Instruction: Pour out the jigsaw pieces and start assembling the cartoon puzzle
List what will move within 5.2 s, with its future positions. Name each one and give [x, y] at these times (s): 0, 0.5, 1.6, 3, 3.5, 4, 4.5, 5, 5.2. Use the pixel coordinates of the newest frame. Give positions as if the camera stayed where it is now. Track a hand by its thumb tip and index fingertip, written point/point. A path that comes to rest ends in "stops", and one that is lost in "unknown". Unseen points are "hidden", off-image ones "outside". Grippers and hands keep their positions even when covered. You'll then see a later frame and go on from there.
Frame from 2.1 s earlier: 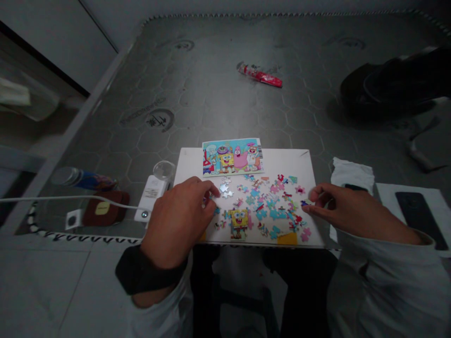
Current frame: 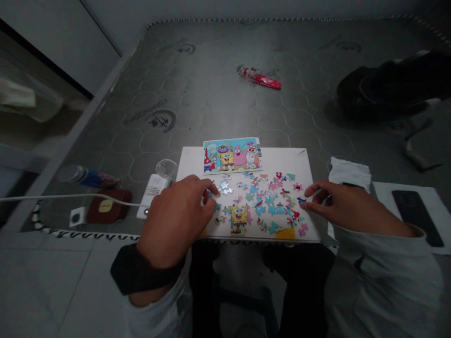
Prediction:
left hand: [209, 198]/[215, 194] [208, 200]/[213, 194] [203, 199]/[209, 194] [196, 198]/[202, 194] [173, 194]/[183, 191] [179, 197]/[187, 194] [187, 198]/[195, 195] [198, 210]/[207, 202] [203, 210]/[208, 200]

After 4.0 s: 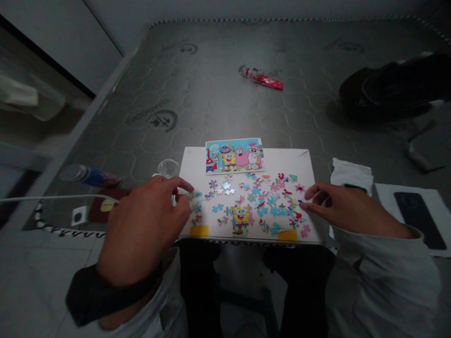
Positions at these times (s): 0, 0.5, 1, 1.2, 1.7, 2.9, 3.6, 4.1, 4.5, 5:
left hand: [180, 197]/[188, 194] [188, 198]/[196, 195] [199, 210]/[208, 202] [204, 210]/[209, 200] [222, 217]/[213, 213] [216, 218]/[212, 214] [213, 215]/[210, 212] [213, 212]/[210, 211] [208, 212]/[205, 211] [208, 210]/[203, 211]

